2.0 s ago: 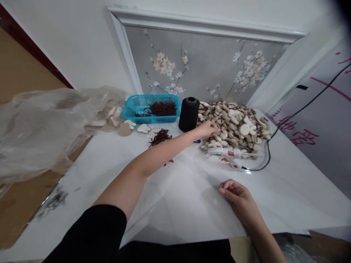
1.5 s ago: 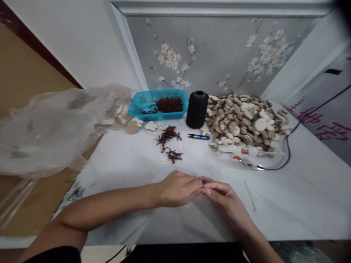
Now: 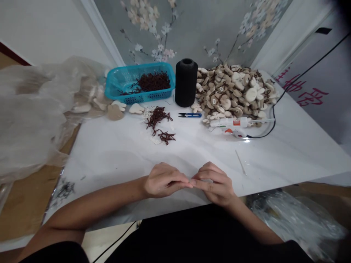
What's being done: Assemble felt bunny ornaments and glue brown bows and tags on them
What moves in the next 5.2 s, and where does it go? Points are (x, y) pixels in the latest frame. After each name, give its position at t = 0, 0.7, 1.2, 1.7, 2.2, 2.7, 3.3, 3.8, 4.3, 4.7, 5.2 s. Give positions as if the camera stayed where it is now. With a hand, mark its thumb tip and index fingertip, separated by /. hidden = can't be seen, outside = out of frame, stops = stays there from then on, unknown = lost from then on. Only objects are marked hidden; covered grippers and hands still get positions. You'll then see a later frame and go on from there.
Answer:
white hot glue gun: (234, 124) (234, 124) (234, 124) (234, 124) (234, 124) (234, 124) (234, 124) (234, 124) (252, 131) (268, 138) (266, 141)
left hand: (191, 186)/(189, 183) (192, 185)/(190, 182) (193, 183)/(191, 189) (191, 179)/(187, 187) (192, 175)/(189, 185) (191, 178)/(188, 184) (190, 171)/(188, 176) (187, 168)/(190, 170) (177, 158)/(172, 167) (189, 159)/(188, 162) (189, 160)/(187, 153)
right hand: (201, 183)/(190, 183) (203, 182)/(192, 180) (203, 183)/(191, 182) (203, 181)/(191, 181) (202, 181)/(192, 179) (202, 179)/(191, 178) (205, 180)/(194, 180) (239, 141)/(261, 130) unknown

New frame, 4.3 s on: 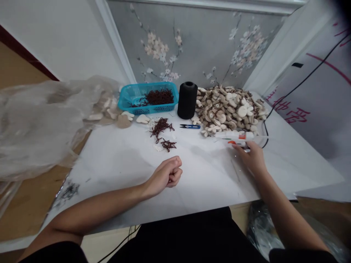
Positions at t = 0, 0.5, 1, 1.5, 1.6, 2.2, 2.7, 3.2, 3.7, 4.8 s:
white hot glue gun: (243, 141) (257, 147) stops
tan felt bunny piece: (124, 121) (124, 121) (124, 121) (124, 121) (124, 121) (124, 121) (124, 121) (124, 124) (128, 136) (170, 165)
left hand: (179, 161)/(174, 170) (189, 163)/(188, 166) (189, 164)/(187, 158) (188, 162)/(183, 156) (186, 160)/(180, 154) (184, 159)/(179, 157) (157, 136)/(156, 132) (127, 127)/(129, 126) (126, 127)/(126, 129) (157, 165)/(163, 162)

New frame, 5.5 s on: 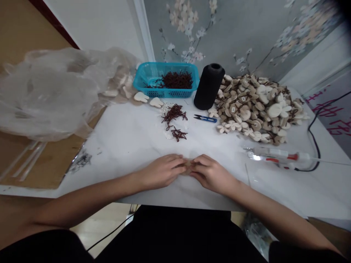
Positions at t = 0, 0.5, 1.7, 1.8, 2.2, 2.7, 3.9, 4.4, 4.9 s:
tan felt bunny piece: (188, 167) (182, 167) (184, 166) (183, 166) (182, 164) (182, 165) (193, 145) (183, 148) (186, 146)
left hand: (177, 173)/(187, 169) (170, 152)/(176, 152) (208, 104)/(203, 94) (190, 114)/(184, 103) (197, 138)/(199, 142) (188, 112)/(189, 116) (178, 164)/(179, 164) (177, 156)/(180, 158) (189, 149)/(186, 153)
right hand: (192, 173)/(189, 173) (191, 168)/(189, 173) (193, 170)/(192, 172) (193, 170)/(192, 172) (192, 169)/(191, 171) (191, 168)/(190, 169) (202, 150)/(202, 153) (193, 154)/(190, 158) (195, 150)/(196, 153)

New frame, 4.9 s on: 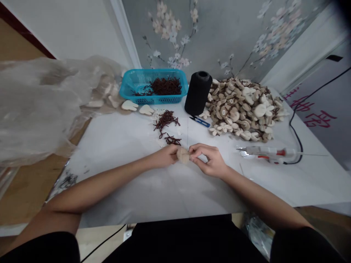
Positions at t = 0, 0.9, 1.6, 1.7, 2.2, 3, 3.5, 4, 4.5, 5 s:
tan felt bunny piece: (183, 155) (184, 153) (184, 147) (183, 148) (183, 148) (181, 155) (192, 139) (185, 151) (183, 148) (183, 144)
left hand: (186, 156)/(183, 162) (186, 148)/(183, 154) (187, 158)/(183, 163) (187, 159)/(184, 164) (182, 145)/(179, 153) (186, 141)/(185, 146) (179, 138)/(177, 142) (178, 141)/(177, 144) (186, 161)/(182, 168) (189, 171)/(182, 174)
right hand: (192, 158)/(193, 161) (192, 157)/(195, 158) (190, 157)/(188, 156) (190, 157)/(187, 157) (190, 154)/(189, 154) (190, 162)/(188, 163) (196, 147)/(198, 148) (193, 155)/(187, 154) (190, 153)/(186, 152) (188, 149)/(185, 147)

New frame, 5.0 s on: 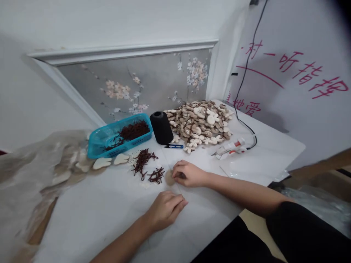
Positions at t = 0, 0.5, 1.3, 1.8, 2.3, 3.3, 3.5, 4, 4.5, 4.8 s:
tan felt bunny piece: (170, 178) (171, 176) (171, 175) (171, 177) (177, 175) (167, 183) (168, 181) (171, 192) (170, 180) (171, 186)
left hand: (184, 202)/(181, 209) (185, 201)/(183, 208) (170, 182)/(171, 179) (170, 181)/(171, 183) (168, 194)/(162, 198) (171, 187)/(173, 196) (176, 198)/(173, 203) (172, 175)/(170, 187) (175, 189)/(173, 196) (178, 193)/(177, 197)
right hand: (177, 180)/(174, 179) (177, 179)/(174, 178) (177, 181)/(174, 181) (177, 180)/(175, 181) (184, 174)/(182, 177) (175, 183)/(177, 184) (173, 183)/(177, 183) (179, 189)/(180, 192) (177, 180)/(177, 179) (180, 189)/(176, 191)

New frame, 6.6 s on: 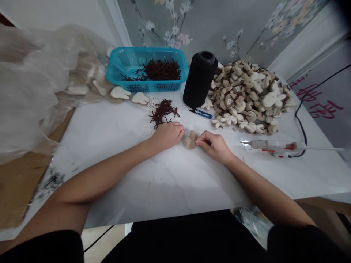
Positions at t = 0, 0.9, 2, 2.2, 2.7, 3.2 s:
tan felt bunny piece: (190, 140) (193, 130) (201, 123) (200, 124) (197, 126) (197, 125)
left hand: (184, 130)/(179, 135) (191, 140)/(186, 140) (199, 141)/(202, 134) (197, 134)/(198, 139) (197, 133)/(192, 141) (193, 132)/(190, 143)
right hand: (197, 142)/(199, 144) (195, 132)/(196, 135) (205, 129)/(206, 130) (203, 129)/(203, 131) (200, 132)/(201, 133) (201, 132)/(202, 133)

